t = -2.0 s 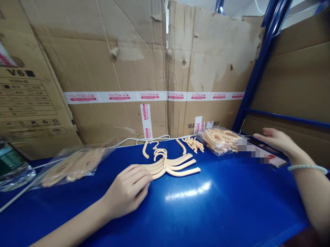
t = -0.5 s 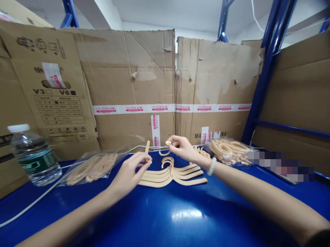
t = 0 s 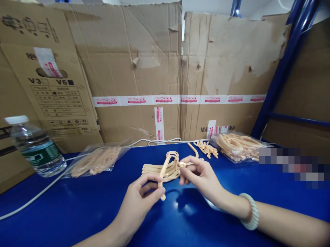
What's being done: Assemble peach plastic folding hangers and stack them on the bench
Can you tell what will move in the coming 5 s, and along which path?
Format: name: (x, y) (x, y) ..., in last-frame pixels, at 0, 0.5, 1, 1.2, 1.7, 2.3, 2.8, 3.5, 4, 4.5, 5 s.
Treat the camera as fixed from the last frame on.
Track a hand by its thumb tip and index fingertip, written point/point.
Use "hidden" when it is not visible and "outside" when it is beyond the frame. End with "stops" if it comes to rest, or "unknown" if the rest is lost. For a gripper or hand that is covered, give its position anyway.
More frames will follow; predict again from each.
peach plastic hanger arm: (163, 172) (149, 181) (144, 192) (141, 196) (140, 206) (146, 200) (146, 194) (146, 188) (143, 188) stops
peach plastic hanger hook: (185, 165) (173, 178) (180, 173) (180, 177) (176, 177) (179, 181) (179, 180) (163, 181) (177, 177) (173, 174) (170, 181)
peach plastic hanger arm: (194, 149) (194, 149) (194, 149) (194, 149) (194, 149) (194, 149) (194, 149) (194, 149) (193, 149) (179, 153) (183, 166)
left hand: (165, 188)/(163, 181) (168, 193)/(161, 190) (168, 199)/(159, 201) (167, 199)/(158, 202) (168, 199)/(160, 209) (174, 205)/(162, 211) (173, 201)/(162, 203) (173, 197)/(163, 197) (174, 195)/(168, 197) (170, 191)/(164, 192) (169, 193)/(164, 190)
right hand: (177, 168)/(179, 170) (181, 180)/(176, 182) (172, 192)/(174, 184) (173, 194)/(174, 194) (171, 197)/(173, 196) (168, 204)/(176, 198) (168, 200)/(175, 199) (192, 151)/(186, 152) (195, 153)/(194, 157) (191, 150)/(185, 151) (175, 188)/(175, 182)

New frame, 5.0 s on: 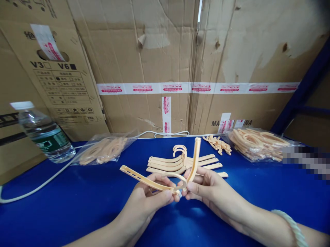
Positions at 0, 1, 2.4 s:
peach plastic hanger arm: (147, 182) (153, 185) (157, 182)
peach plastic hanger hook: (178, 178) (166, 185) (176, 178)
peach plastic hanger arm: (195, 163) (193, 175) (197, 175)
left hand: (178, 192)/(171, 187) (183, 204)/(173, 195) (183, 205)/(173, 197)
right hand: (185, 187)/(184, 179) (182, 203)/(184, 186) (182, 201)/(188, 192)

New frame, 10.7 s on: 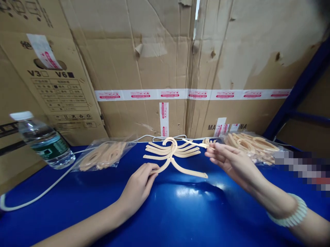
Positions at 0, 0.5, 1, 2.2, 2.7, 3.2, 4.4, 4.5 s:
peach plastic hanger arm: (159, 170) (158, 168) (157, 168) (159, 169) (158, 168) (160, 180) (161, 173) (161, 173)
peach plastic hanger hook: (173, 144) (171, 144) (170, 146) (174, 153) (172, 143) (173, 164) (174, 155) (174, 155)
peach plastic hanger arm: (189, 172) (185, 164) (184, 165) (187, 166) (189, 160) (191, 178) (192, 172) (192, 172)
small peach hanger end clip: (202, 145) (213, 145) (207, 153) (211, 152) (217, 150) (220, 170) (216, 170) (217, 171)
left hand: (156, 172)/(160, 172) (153, 171)/(158, 169) (153, 171)/(158, 169) (154, 172)/(160, 170) (154, 171)/(158, 170) (149, 179)/(153, 184) (149, 173)/(155, 174) (148, 172)/(154, 174)
right hand: (214, 145)/(210, 146) (208, 155)/(209, 157) (203, 160)/(204, 163) (203, 162)/(207, 166) (214, 147)/(211, 147) (221, 169)/(225, 171) stops

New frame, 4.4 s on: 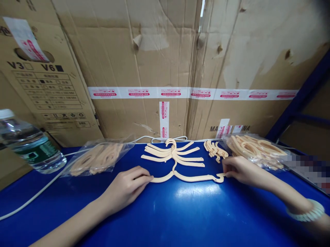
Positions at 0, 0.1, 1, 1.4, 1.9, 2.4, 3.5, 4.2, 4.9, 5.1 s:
peach folding hanger: (173, 156) (173, 156) (173, 156) (173, 156) (173, 156) (174, 157) (176, 154) (170, 161) (171, 164) (171, 165)
left hand: (147, 180)/(154, 181) (147, 179)/(153, 181) (147, 179)/(153, 180) (146, 178)/(153, 177) (145, 179)/(153, 179) (145, 180)/(153, 180) (143, 175)/(153, 170) (149, 181)/(160, 171) (149, 181)/(158, 174) (149, 180)/(159, 175)
right hand: (228, 174)/(230, 176) (227, 174)/(230, 176) (226, 173)/(228, 177) (224, 156)/(220, 159) (209, 170)/(201, 170) (206, 170)/(199, 171) (216, 160)/(214, 158) (209, 174)/(213, 174) (226, 152)/(223, 150) (222, 154)/(219, 149)

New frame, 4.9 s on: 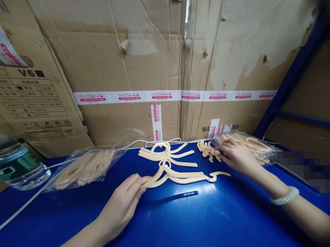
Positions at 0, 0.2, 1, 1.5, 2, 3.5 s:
peach folding hanger: (166, 168) (165, 169) (166, 168) (165, 168) (165, 170) (164, 175)
small peach hanger end clip: hidden hidden (216, 142) (206, 154) (213, 158) (219, 154)
left hand: (142, 188)/(152, 180) (142, 187)/(153, 180) (142, 186)/(152, 179) (141, 187)/(151, 180) (142, 186)/(152, 183) (137, 184)/(142, 185)
right hand: (218, 152)/(215, 150) (214, 154)/(211, 149) (219, 143)/(216, 141) (208, 159)/(207, 153) (203, 164)/(205, 169) (218, 154)/(217, 154)

